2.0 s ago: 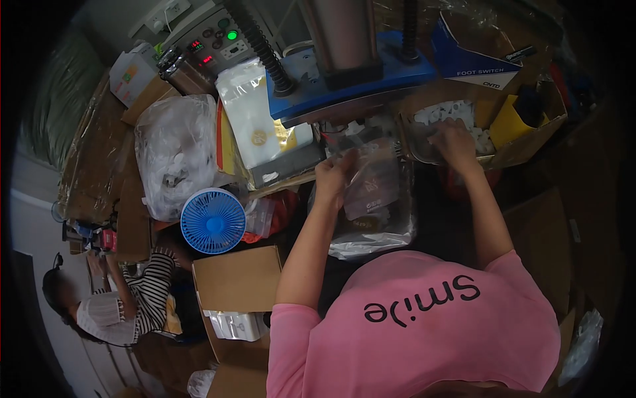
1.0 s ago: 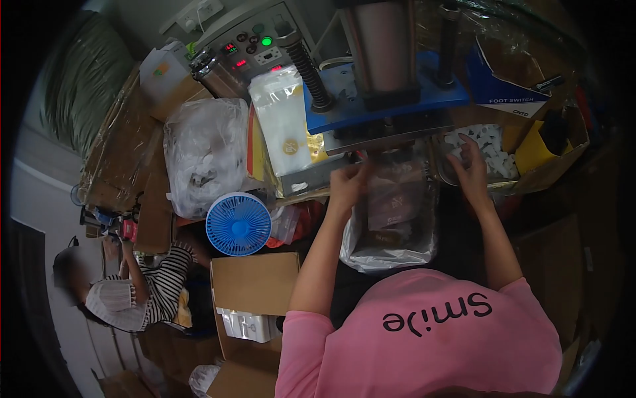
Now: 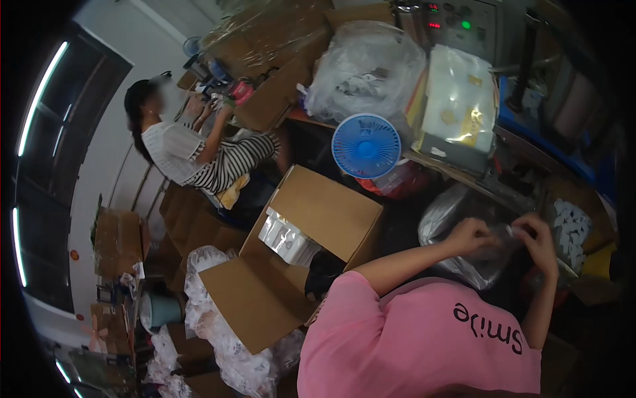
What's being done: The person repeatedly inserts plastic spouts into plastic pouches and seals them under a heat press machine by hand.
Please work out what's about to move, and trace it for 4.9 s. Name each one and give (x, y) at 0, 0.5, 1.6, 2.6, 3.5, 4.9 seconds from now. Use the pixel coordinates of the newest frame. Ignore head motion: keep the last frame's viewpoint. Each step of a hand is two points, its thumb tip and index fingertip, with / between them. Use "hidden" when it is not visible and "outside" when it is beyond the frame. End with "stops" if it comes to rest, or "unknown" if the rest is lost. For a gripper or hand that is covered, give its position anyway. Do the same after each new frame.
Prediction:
clear printed pouch: (489, 249) (506, 223) hidden hidden hidden hidden
clear printed pouch: (460, 101) (460, 101) (457, 120) (480, 186) (493, 240) (506, 215)
white plastic spout: (513, 231) (523, 180) hidden hidden hidden hidden
white plastic spout: hidden hidden (556, 222) (563, 226) (514, 228) hidden
left hand: (490, 243)/(484, 239) (512, 202)/(505, 208) (456, 168)/(464, 150) (483, 188)/(483, 187) (494, 227)/(493, 226) (487, 162)/(478, 142)
right hand: (518, 232)/(516, 226) (561, 230)/(568, 220) (557, 226)/(560, 215) (561, 228)/(563, 221) (513, 237)/(515, 228) (548, 218)/(552, 210)

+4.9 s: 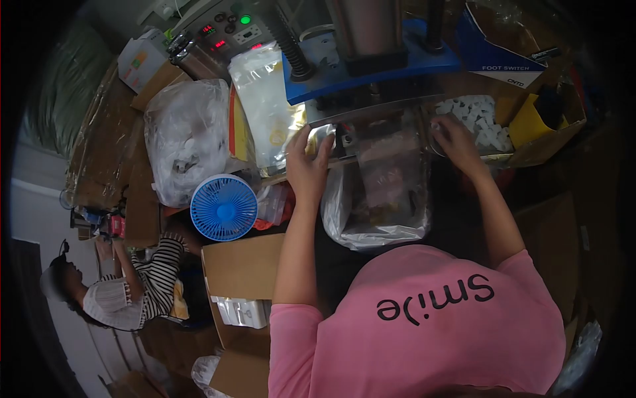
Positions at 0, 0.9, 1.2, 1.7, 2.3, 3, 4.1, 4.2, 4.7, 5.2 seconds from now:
clear printed pouch: (276, 114) (391, 183) (393, 166) (384, 170) hidden hidden hidden hidden hidden hidden
clear printed pouch: hidden (278, 105) (278, 105) (275, 124) (383, 212) (389, 171) hidden hidden hidden hidden
clear printed pouch: hidden hidden hidden hidden (269, 100) (269, 100) (372, 172) (389, 181) (395, 191) (393, 170)
white plastic spout: (438, 127) (394, 153) (377, 118) hidden hidden hidden hidden hidden hidden hidden
white plastic spout: hidden hidden hidden hidden (403, 170) (378, 121) hidden hidden hidden hidden
white plastic spout: hidden hidden hidden hidden hidden hidden hidden (432, 142) (401, 165) hidden
left hand: (328, 140)/(308, 128) (376, 188)/(377, 193) (374, 144)/(378, 155) (323, 173)/(306, 148) (368, 196)/(365, 194) (376, 150)/(380, 157) (352, 186)/(350, 182) (365, 193)/(363, 188) (386, 197)/(386, 202) (374, 144)/(379, 148)
right hand: (437, 131)/(436, 121) (401, 162)/(395, 148) (462, 132)/(463, 115) (438, 131)/(434, 118) (410, 168)/(403, 160) (478, 139)/(480, 126) (460, 126)/(453, 120) (439, 137)/(433, 134) (404, 170)/(398, 164) (465, 132)/(466, 119)

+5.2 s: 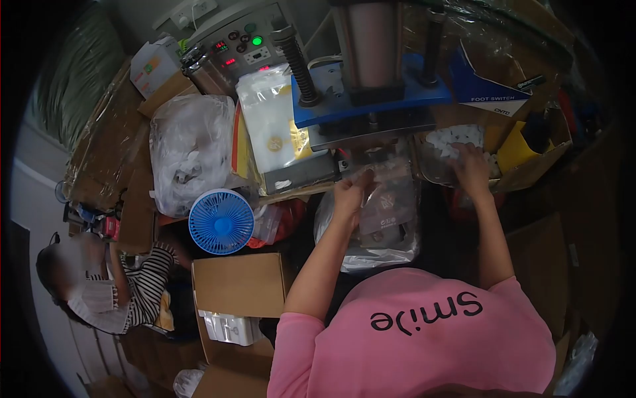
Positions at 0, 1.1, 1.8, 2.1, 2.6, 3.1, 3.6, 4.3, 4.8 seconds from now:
clear printed pouch: (275, 121) (378, 211) (386, 190) (381, 188) (381, 188) hidden hidden hidden hidden
clear printed pouch: hidden (276, 122) (276, 122) (276, 122) (270, 133) (386, 228) (384, 199) (366, 198) hidden
clear printed pouch: hidden hidden hidden hidden hidden (275, 120) (275, 120) (282, 147) (379, 218)
white plastic spout: hidden (402, 182) (374, 146) hidden hidden hidden hidden hidden hidden
white plastic spout: hidden hidden hidden hidden (442, 151) (396, 200) (373, 148) hidden hidden
left hand: (370, 169)/(374, 174) (360, 216)/(357, 216) (367, 169)/(372, 178) (326, 152)/(315, 144) (297, 185)/(296, 175) (370, 220)/(367, 217) (371, 179)/(372, 191) (312, 189)/(301, 173) (363, 213)/(360, 212)
right hand: (455, 160)/(456, 147) (408, 183)/(400, 171) (437, 164)/(443, 145) (425, 160)/(429, 154) (459, 146)/(446, 144) (403, 201)/(396, 193) (452, 137)/(443, 130) (447, 146)/(434, 139) (401, 186)/(399, 178)

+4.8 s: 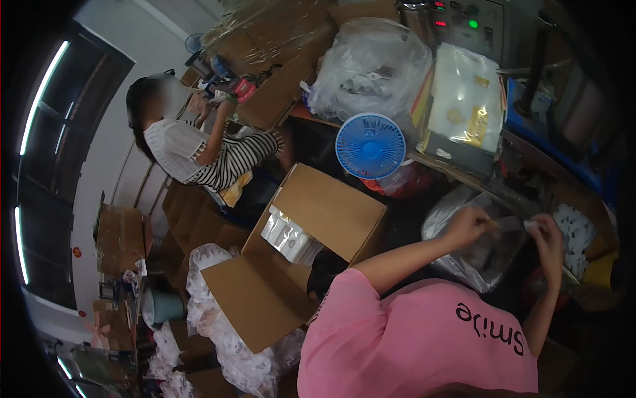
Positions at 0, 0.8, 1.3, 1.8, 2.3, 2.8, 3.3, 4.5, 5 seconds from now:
clear printed pouch: (497, 239) (510, 221) (512, 215) hidden hidden hidden hidden hidden hidden
clear printed pouch: (465, 99) (465, 99) (462, 126) (499, 239) (512, 221) (511, 218) hidden hidden hidden
clear printed pouch: hidden hidden hidden (473, 101) (473, 101) (469, 134) (509, 236) (506, 214) hidden
clear printed pouch: hidden hidden hidden hidden hidden hidden (488, 107) (459, 116) (491, 245)
white plastic spout: hidden hidden (558, 226) (520, 223) hidden hidden hidden hidden hidden
white plastic spout: hidden hidden hidden hidden hidden (568, 217) (520, 223) hidden hidden
white plastic spout: hidden hidden hidden hidden hidden hidden hidden (561, 232) (515, 231)
left hand: (490, 226)/(488, 223) (515, 196)/(512, 203) (455, 165)/(455, 161) (491, 238)/(488, 237) (514, 194)/(511, 202) (461, 178)/(460, 160) (486, 233)/(484, 231) (457, 175)/(459, 160) (488, 244)/(487, 239)
right hand: (532, 227)/(533, 220) (555, 244)/(559, 240) (557, 232)/(561, 225) (520, 231)/(522, 220) (555, 227)/(558, 217) (566, 222)/(569, 217) (518, 230)/(519, 220) (557, 236)/(559, 227) (516, 233)/(517, 222)

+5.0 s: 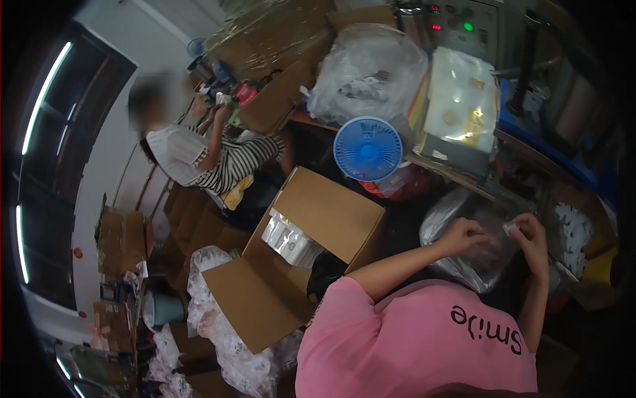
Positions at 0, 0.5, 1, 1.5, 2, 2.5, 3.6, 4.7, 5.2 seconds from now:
clear printed pouch: (487, 244) (508, 227) (511, 210) (511, 210) hidden hidden hidden hidden hidden
clear printed pouch: (461, 101) (461, 101) (460, 101) (486, 196) (508, 234) (511, 224) (507, 225) hidden hidden
clear printed pouch: hidden hidden hidden (473, 105) (473, 105) (473, 105) (499, 189) (512, 218) (506, 219)
clear printed pouch: hidden hidden hidden hidden hidden hidden (467, 100) (467, 100) (458, 119)
white plastic spout: (511, 229) (528, 181) (526, 188) (523, 195) hidden hidden hidden hidden hidden
white plastic spout: hidden hidden hidden (550, 218) (532, 218) (526, 189) (524, 184) hidden hidden
left hand: (484, 243)/(484, 238) (511, 203)/(504, 214) (473, 155)/(468, 125) (476, 199)/(473, 198) (491, 231)/(488, 231) (504, 211)/(500, 218) (474, 193)/(472, 194) (504, 189)/(501, 195) (449, 174)/(453, 164)
right hand: (512, 232)/(513, 221) (567, 239)/(577, 228) (556, 230)/(561, 219) (549, 223)/(552, 218) (526, 224)/(528, 218) (541, 217)/(548, 205) (564, 231)/(565, 225) (551, 228)/(553, 217) (559, 225)/(560, 217)

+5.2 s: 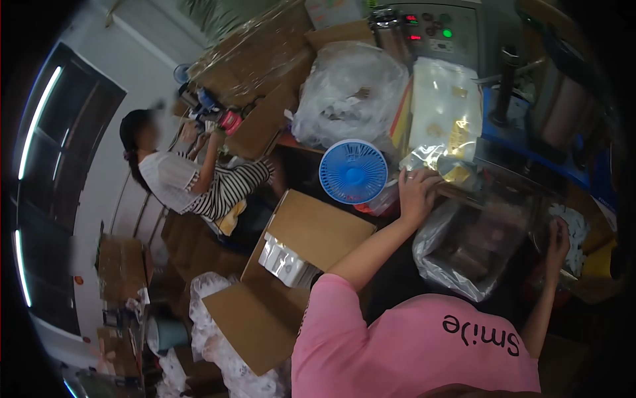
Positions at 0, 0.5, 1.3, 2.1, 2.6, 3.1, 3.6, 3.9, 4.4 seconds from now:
clear printed pouch: (440, 134) (482, 251) (504, 230) (496, 248) hidden hidden hidden hidden hidden
clear printed pouch: hidden (445, 112) (445, 112) (482, 216) (494, 236) (499, 226) (499, 226) (499, 226) hidden
clear printed pouch: hidden hidden hidden (442, 112) (442, 112) (442, 112) (445, 114) (448, 128) (482, 211)
white plastic spout: hidden hidden hidden (529, 223) (509, 191) (506, 204) (504, 217) (502, 224) hidden
left hand: (435, 190)/(439, 179) (474, 252)/(472, 249) (499, 207)/(498, 214) (474, 223)/(470, 223) (495, 216)/(491, 224) (476, 158)/(473, 162) (444, 125)/(438, 108) (464, 179)/(454, 148) (477, 222)/(473, 221)
right hand: (553, 226)/(554, 218) (505, 243)/(506, 236) (556, 239)/(561, 231) (532, 226)/(538, 219) (543, 224)/(551, 210) (547, 225)/(553, 211) (548, 220)/(556, 216) (549, 221)/(556, 218) (540, 230)/(545, 220)

